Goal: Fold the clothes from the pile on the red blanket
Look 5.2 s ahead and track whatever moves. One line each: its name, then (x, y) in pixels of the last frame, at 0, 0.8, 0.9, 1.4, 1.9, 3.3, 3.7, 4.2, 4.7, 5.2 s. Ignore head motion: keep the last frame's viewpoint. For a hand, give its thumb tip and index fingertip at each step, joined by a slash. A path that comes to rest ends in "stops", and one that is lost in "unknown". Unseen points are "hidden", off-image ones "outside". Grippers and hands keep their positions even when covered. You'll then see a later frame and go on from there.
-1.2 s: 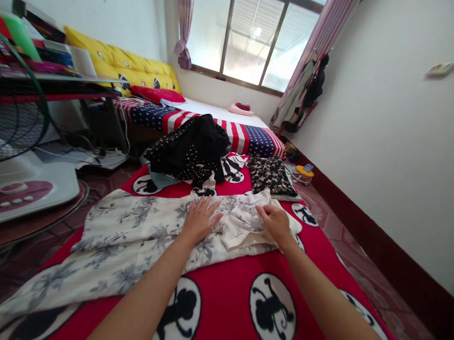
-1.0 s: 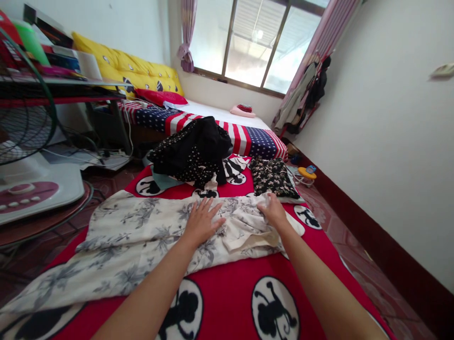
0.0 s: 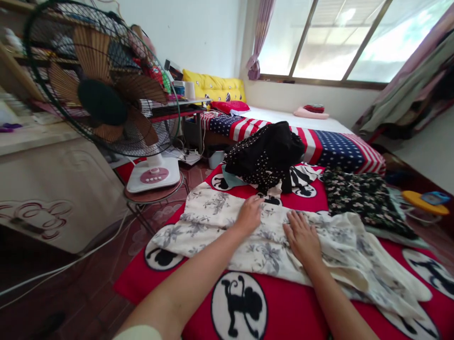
white floral garment: (266, 241) (265, 238) (265, 239) (263, 239) (265, 239) (302, 244) (313, 247) (320, 248) (314, 249) (319, 250)
left hand: (259, 209)/(264, 198) (207, 204)/(205, 201) (203, 203)/(199, 201) (187, 194)/(177, 204) (195, 214)/(189, 209) (256, 220)/(263, 216) (285, 240)/(287, 224) (286, 240)/(286, 221) (286, 239)/(286, 223) (288, 238)/(289, 226)
right hand: (287, 225)/(287, 213) (287, 225)/(287, 215) (287, 225)/(287, 215) (286, 224)/(287, 215) (286, 224)/(287, 216) (331, 223)/(330, 216) (339, 253)/(339, 240) (389, 250)/(394, 248) (334, 221)/(340, 216) (363, 214)/(364, 221)

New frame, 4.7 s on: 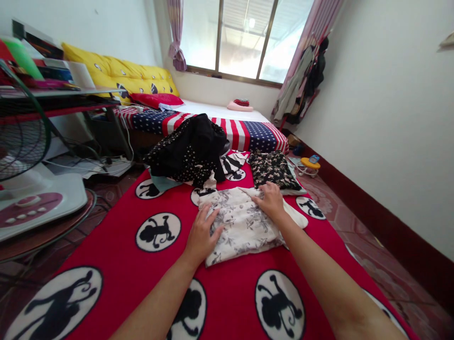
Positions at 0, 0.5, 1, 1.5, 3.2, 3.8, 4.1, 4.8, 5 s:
white floral garment: (245, 223) (249, 222) (252, 221) (252, 221) (307, 207) (299, 136) (279, 162) (275, 169) (275, 169)
left hand: (221, 225)/(220, 210) (221, 223)/(222, 211) (221, 223)/(221, 212) (210, 219)/(212, 214) (229, 229)/(222, 209) stops
right hand: (256, 194)/(260, 189) (272, 183)/(275, 187) (278, 197)/(276, 193) (249, 203)/(249, 200) (319, 188)/(310, 190) (332, 98)/(326, 96) (287, 167)/(290, 167) (262, 207)/(259, 207) (261, 207)/(258, 208)

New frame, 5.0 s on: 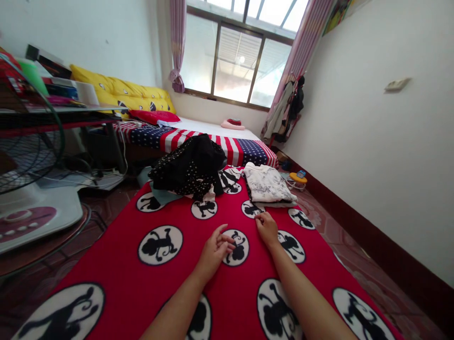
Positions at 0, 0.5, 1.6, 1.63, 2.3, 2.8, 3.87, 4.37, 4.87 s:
black top with polka-dot sleeves: (192, 165) (192, 165) (192, 165) (192, 165) (192, 165) (200, 166) (230, 205) (234, 242) (243, 244)
left hand: (230, 242)/(227, 226) (231, 241)/(232, 231) (234, 239)/(235, 234) (234, 239)/(235, 234) (233, 244)/(236, 239) (185, 162)/(174, 147) (239, 231)/(242, 200) (201, 226)/(203, 217) (195, 237)/(199, 235)

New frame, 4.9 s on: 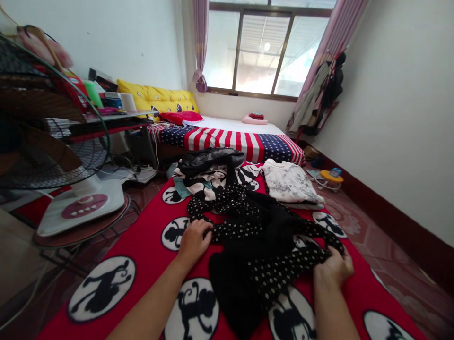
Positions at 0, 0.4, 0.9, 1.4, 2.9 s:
black top with polka-dot sleeves: (255, 244) (238, 248) (235, 254) (235, 262) (244, 259)
left hand: (208, 231)/(213, 230) (148, 219)/(150, 218) (213, 232)/(214, 222) (165, 238)/(165, 228) (213, 196)/(215, 192)

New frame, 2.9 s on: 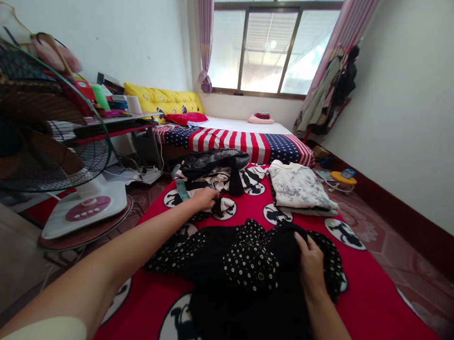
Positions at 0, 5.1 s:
black top with polka-dot sleeves: (248, 269) (325, 278)
black, white and teal striped garment: (199, 192) (160, 217)
left hand: (216, 199)/(218, 195) (284, 280)/(281, 262)

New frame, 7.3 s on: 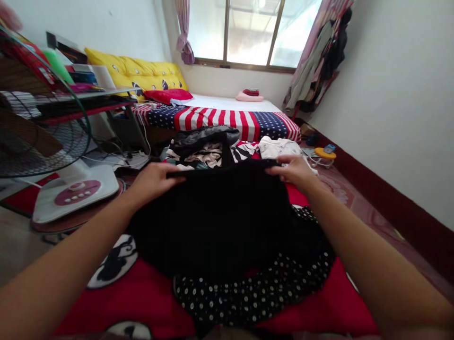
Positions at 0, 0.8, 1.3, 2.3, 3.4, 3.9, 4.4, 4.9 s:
black top with polka-dot sleeves: (220, 231) (239, 219) (239, 209) (215, 211) (224, 231) (232, 233) (228, 233) (227, 229)
left hand: (185, 179)/(184, 175) (184, 208)/(180, 211) (188, 218)/(181, 231) (143, 197)/(146, 183) (228, 215)/(234, 204) (218, 212)/(220, 198) stops
right hand: (266, 171)/(267, 167) (248, 304)/(249, 304) (307, 218)/(318, 205) (177, 284)/(167, 256) (284, 210)/(287, 207) (331, 228)/(330, 224) (254, 170)/(251, 167) (255, 153)/(257, 149)

